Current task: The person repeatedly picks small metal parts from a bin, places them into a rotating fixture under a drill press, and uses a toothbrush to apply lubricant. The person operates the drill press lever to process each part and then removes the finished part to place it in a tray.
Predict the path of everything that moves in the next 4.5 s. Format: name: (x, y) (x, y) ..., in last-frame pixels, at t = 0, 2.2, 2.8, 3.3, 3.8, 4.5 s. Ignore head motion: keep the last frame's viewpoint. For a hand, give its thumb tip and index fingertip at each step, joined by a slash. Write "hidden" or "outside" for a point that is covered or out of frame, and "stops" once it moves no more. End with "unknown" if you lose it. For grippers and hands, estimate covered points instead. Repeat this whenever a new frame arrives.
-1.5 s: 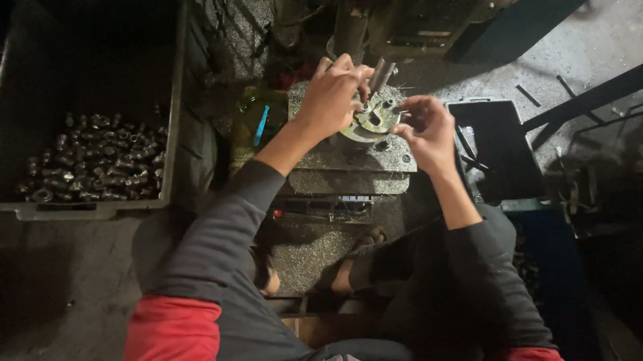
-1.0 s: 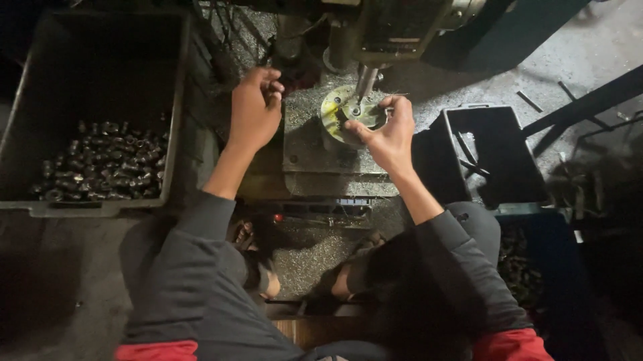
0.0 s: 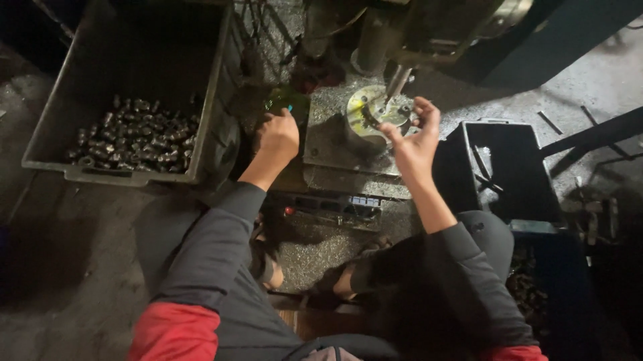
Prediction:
blue toothbrush: (288, 110) (372, 119) (298, 99) (291, 104) stops
steel drill press lever: hidden hidden (528, 76) (504, 76) stops
left hand: (285, 143)/(282, 113) (358, 147)/(365, 120) (290, 131)/(290, 101) (293, 133)/(281, 111) (306, 134)/(281, 95) (310, 134)/(295, 110)
right hand: (378, 122)/(417, 100) outside (502, 152)/(543, 132) (451, 142)/(471, 125) (419, 161)/(401, 159) (425, 157)/(402, 162)

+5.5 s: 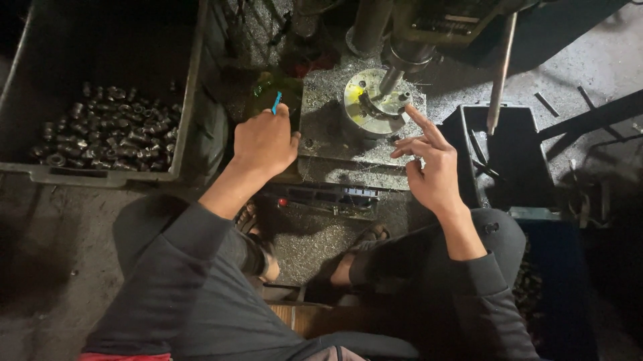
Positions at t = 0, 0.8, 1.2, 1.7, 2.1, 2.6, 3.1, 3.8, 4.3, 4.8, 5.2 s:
round rotating metal fixture: (380, 100) (380, 100) (380, 100) (380, 100) (381, 106) (385, 102) (385, 110) stops
left hand: (298, 137)/(280, 121) (296, 135)/(277, 110) (295, 135)/(278, 111) (298, 124)/(288, 106) (337, 118)/(369, 104) (324, 99)/(326, 78) (351, 111)/(367, 64) (383, 109)/(375, 60) (374, 115)/(360, 57) (403, 132)/(397, 117) (128, 121)/(113, 106)
right hand: (417, 161)/(397, 161) (414, 162)/(396, 152) (405, 164)/(389, 150) (369, 143)/(397, 116) (385, 168)/(393, 149) (394, 138)/(404, 114) (410, 149)/(408, 140) (375, 162)/(400, 147) (379, 185)/(387, 160) (382, 172)/(396, 140) (388, 110)/(398, 78)

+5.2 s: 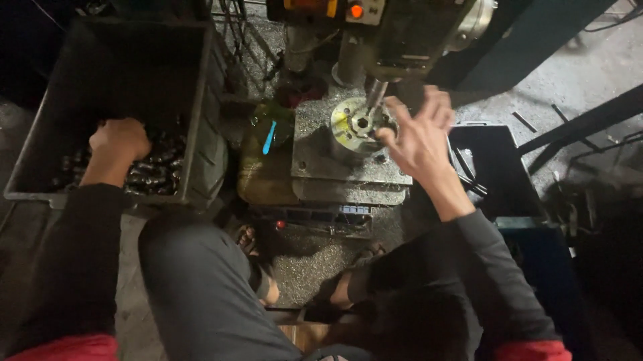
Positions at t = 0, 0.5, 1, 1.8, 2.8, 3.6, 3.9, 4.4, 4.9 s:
blue toothbrush: (269, 137) (269, 137) (269, 137) (269, 137) (271, 128) (271, 124) (267, 111) (311, 126) (352, 133)
small dark metal part: hidden hidden (125, 99) (367, 113) hidden hidden hidden hidden hidden
left hand: (144, 148)/(130, 135) (127, 151)/(122, 139) (148, 98)/(149, 89) (367, 118)/(377, 102) (281, 141)/(250, 121) (263, 151)/(262, 134) (260, 153)/(256, 124) (297, 166)/(302, 131) (339, 153)/(343, 131)
right hand: (380, 125)/(387, 98) (416, 149)/(422, 135) (413, 143)/(413, 133) (414, 140)/(415, 128) (368, 132)/(401, 112) (390, 129)/(415, 114) (406, 129)/(427, 118) unknown

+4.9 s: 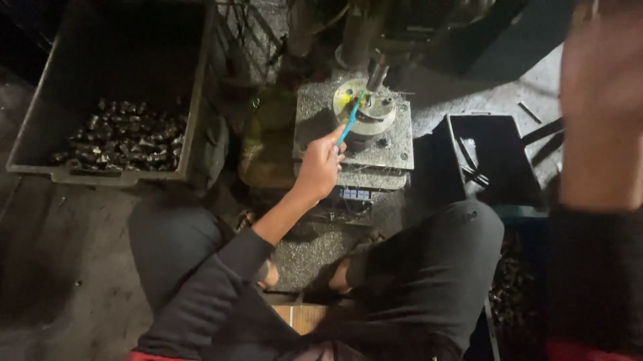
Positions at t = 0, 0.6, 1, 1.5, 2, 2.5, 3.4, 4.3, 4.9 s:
blue toothbrush: (350, 120) (277, 99) (271, 110) (273, 116) (274, 114) (273, 115) (272, 117) (272, 116) (267, 119)
steel drill press lever: hidden (516, 75) (502, 72) (470, 72) (470, 72) (470, 72) (470, 72) (470, 72) hidden
left hand: (337, 141)/(342, 119) (264, 126)/(269, 99) (266, 134)/(266, 118) (273, 127)/(247, 103) (272, 118)/(246, 97) (272, 122)/(248, 101) (276, 127)/(251, 104) (278, 130)/(253, 110) (284, 127)/(273, 104)
right hand: (571, 3)/(617, 47) (501, 139)/(528, 128) (500, 145)/(516, 129) (404, 156)/(396, 140) (398, 162)/(384, 159) (398, 162)/(385, 161) (394, 159)/(386, 145) (386, 148)/(416, 121) (386, 149)/(393, 128)

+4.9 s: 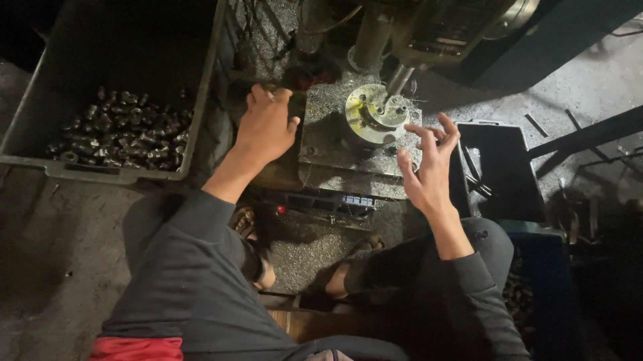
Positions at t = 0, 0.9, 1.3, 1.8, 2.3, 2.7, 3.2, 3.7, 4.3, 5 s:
small dark metal part: hidden hidden hidden hidden hidden hidden hidden hidden (250, 72) (370, 105)
left hand: (295, 121)/(285, 97) (365, 121)/(373, 106) (349, 108)/(364, 65) (374, 118)/(366, 100) (405, 150)/(403, 134) (454, 192)/(447, 166) (105, 116)/(105, 110) (104, 108)/(103, 104) (260, 92)/(263, 72) (374, 121)/(378, 95)
right hand: (399, 149)/(407, 129) (383, 175)/(388, 150) (376, 164)/(396, 144) (374, 171)/(392, 150) (364, 187)/(365, 175) (364, 171)/(372, 149) (398, 121)/(419, 92) (407, 156)/(422, 145) (407, 152)/(409, 142) (409, 147)/(418, 134)

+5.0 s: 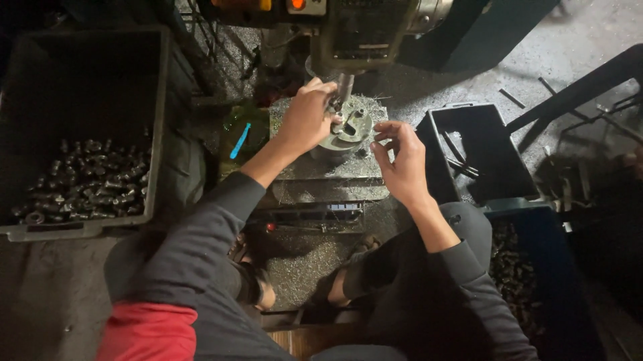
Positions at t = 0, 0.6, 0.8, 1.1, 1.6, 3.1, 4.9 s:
blue toothbrush: (240, 140) (240, 140) (240, 140) (240, 140) (240, 140) (235, 126) (315, 123)
left hand: (340, 123)/(338, 97) (344, 120)/(336, 107) (340, 124)/(338, 103) (343, 126)/(341, 99) (348, 127)/(341, 106) (229, 161)/(232, 136) (307, 151)/(313, 130)
right hand: (376, 143)/(381, 129) (373, 141)/(382, 122) (372, 141)/(382, 123) (371, 142)/(381, 125) (370, 142)/(380, 123) (370, 137)/(386, 114) unknown

